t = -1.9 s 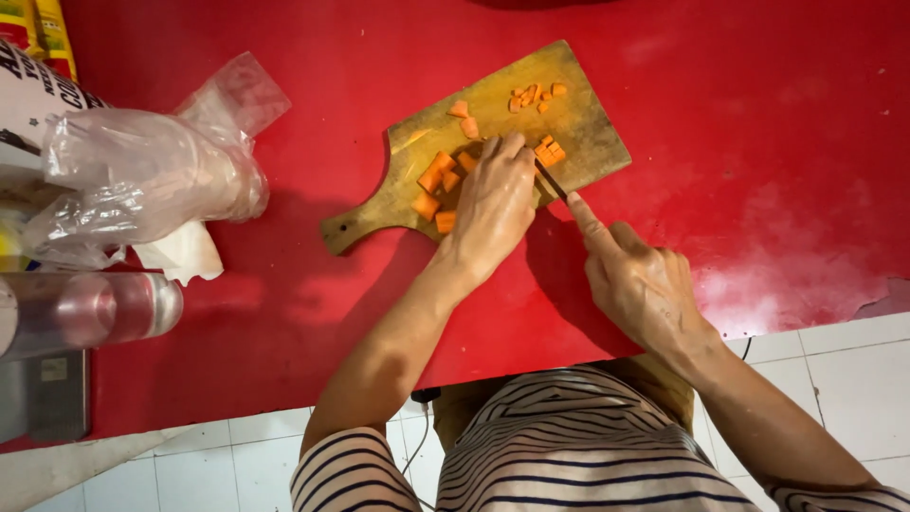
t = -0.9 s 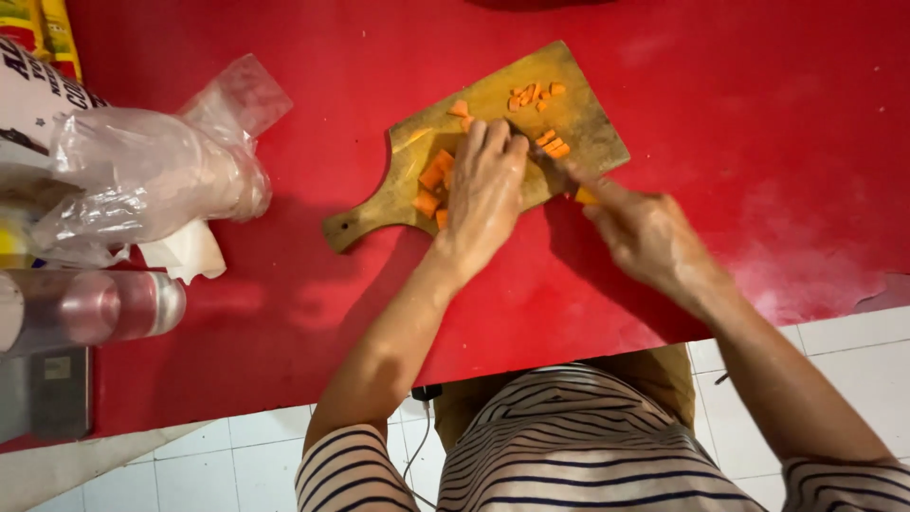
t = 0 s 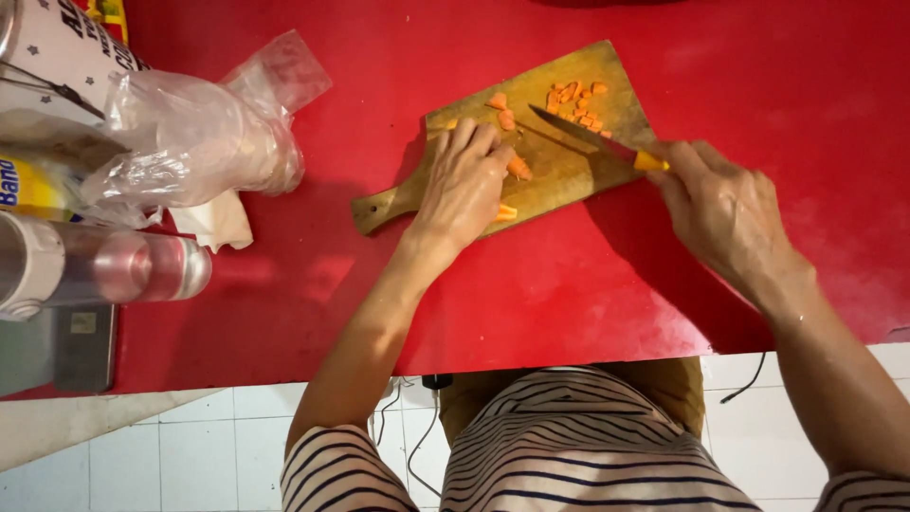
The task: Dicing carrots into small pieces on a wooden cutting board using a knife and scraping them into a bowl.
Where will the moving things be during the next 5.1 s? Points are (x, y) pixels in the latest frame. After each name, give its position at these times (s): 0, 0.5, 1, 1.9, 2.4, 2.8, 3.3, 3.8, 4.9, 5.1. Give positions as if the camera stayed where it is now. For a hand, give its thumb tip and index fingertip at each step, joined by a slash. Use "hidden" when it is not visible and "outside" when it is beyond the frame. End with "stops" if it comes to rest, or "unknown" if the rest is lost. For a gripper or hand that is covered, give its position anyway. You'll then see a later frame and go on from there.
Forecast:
small knife with yellow handle: (609, 145) (602, 179) (590, 190) (589, 190) (590, 188) (593, 197) (622, 171) (611, 176) (587, 175) (593, 168)
carrot piece cut into sticks: (516, 166) (527, 160) (563, 176) (566, 176) (571, 179) (568, 180) (566, 170) (566, 163) stops
left hand: (498, 181)/(516, 169) (505, 184)/(532, 163) (546, 170)/(551, 173) (537, 173)/(558, 154) (548, 179)/(558, 153) (556, 185)/(558, 155) (547, 182)/(565, 157) (559, 174)/(556, 171) (556, 186)/(560, 158) (542, 195)/(552, 164)
right hand: (657, 173)/(654, 145) (643, 229)/(630, 182) (647, 249)/(618, 192) (653, 246)/(606, 195) (664, 243)/(600, 190) (644, 251)/(606, 200) (664, 224)/(647, 177) (655, 251)/(627, 196) (628, 239)/(605, 185) (631, 229)/(610, 182)

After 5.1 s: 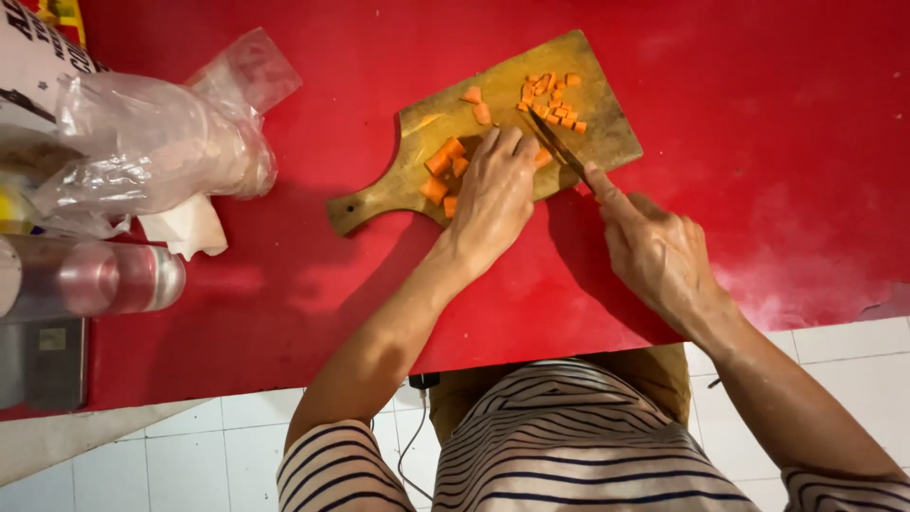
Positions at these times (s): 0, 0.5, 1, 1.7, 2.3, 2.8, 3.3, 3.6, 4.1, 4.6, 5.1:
small knife with yellow handle: (572, 162) (563, 186) (559, 175) (551, 175) (546, 189) (543, 185) (572, 194) (575, 148) (585, 157) (570, 184) (567, 182)
carrot piece cut into sticks: (540, 158) (548, 156) (540, 159) (532, 163) (538, 158) (539, 157) (537, 156) (542, 129) stops
long carrot wedge: (451, 206) (451, 206) (451, 206) (451, 206) (451, 206) (451, 206) (451, 206) (468, 208) (542, 182) (543, 174) (545, 174)
left hand: (522, 190)/(531, 160) (527, 196)/(535, 160) (520, 179)/(524, 170) (513, 168)/(518, 158) (512, 188)/(518, 172) (507, 190)/(520, 168) (478, 160)/(482, 152) (465, 212)/(465, 204) (514, 174)/(549, 167) (520, 168)/(520, 174) (507, 185)/(530, 159)
right hand: (611, 222)/(589, 176) (602, 254)/(574, 193) (599, 237)/(574, 186) (589, 227)/(570, 184) (591, 258)/(562, 199) (584, 247)/(556, 192) (619, 212)/(608, 188) (615, 171)/(609, 140) (624, 203)/(622, 170) (634, 240)/(596, 188) (644, 234)/(590, 189)

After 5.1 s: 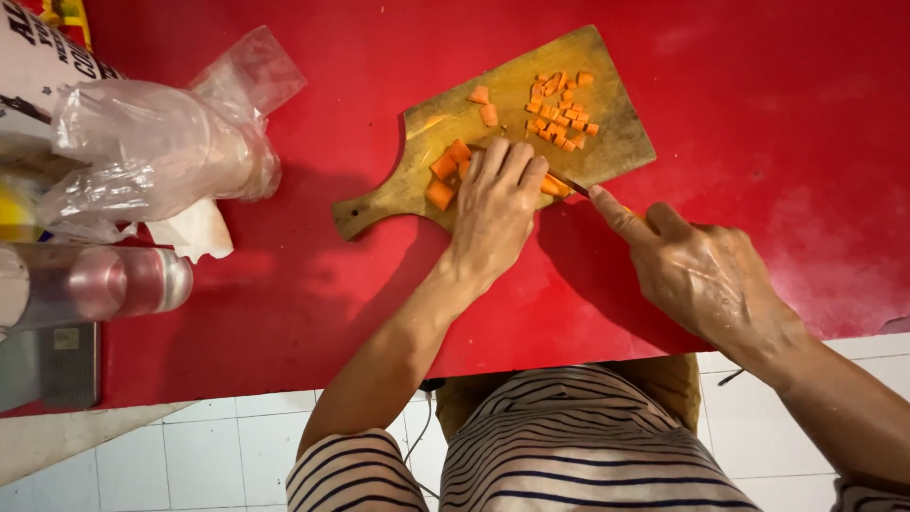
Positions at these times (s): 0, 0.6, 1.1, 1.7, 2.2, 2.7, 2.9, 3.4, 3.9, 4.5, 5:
small knife with yellow handle: (576, 186) (580, 188) (569, 188) (566, 187) (570, 192) (607, 161) (608, 166) (572, 183) (568, 189) (552, 171) (560, 177)
long carrot wedge: (552, 185) (545, 181) (542, 175) (543, 172) (545, 174) (549, 172) (537, 162) (533, 165) (536, 165) (530, 166) (533, 173)
left hand: (513, 189)/(538, 162) (537, 179)/(533, 169) (524, 173)/(532, 160) (527, 172)/(528, 166) (527, 173)/(523, 173) (554, 187)/(559, 151) (561, 193)/(552, 171) (525, 185)/(533, 152) (533, 180)/(528, 158) (525, 183)/(521, 159) (532, 190)/(521, 166)
right hand: (656, 240)/(599, 194) (624, 232)/(597, 183) (643, 242)/(595, 193) (643, 239)/(593, 191) (624, 243)/(590, 194) (654, 214)/(638, 165) (657, 219)/(638, 169) (629, 254)/(597, 201) (622, 260)/(588, 201) (598, 238)/(572, 186) (611, 247)/(581, 197)

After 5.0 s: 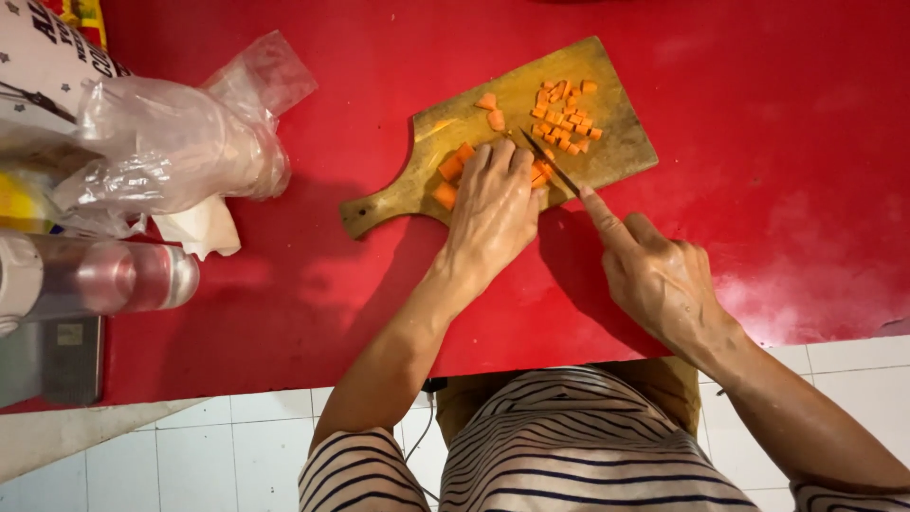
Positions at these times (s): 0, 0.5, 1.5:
right hand: (614, 246)/(585, 197) (601, 252)/(570, 196) (592, 248)/(567, 197)

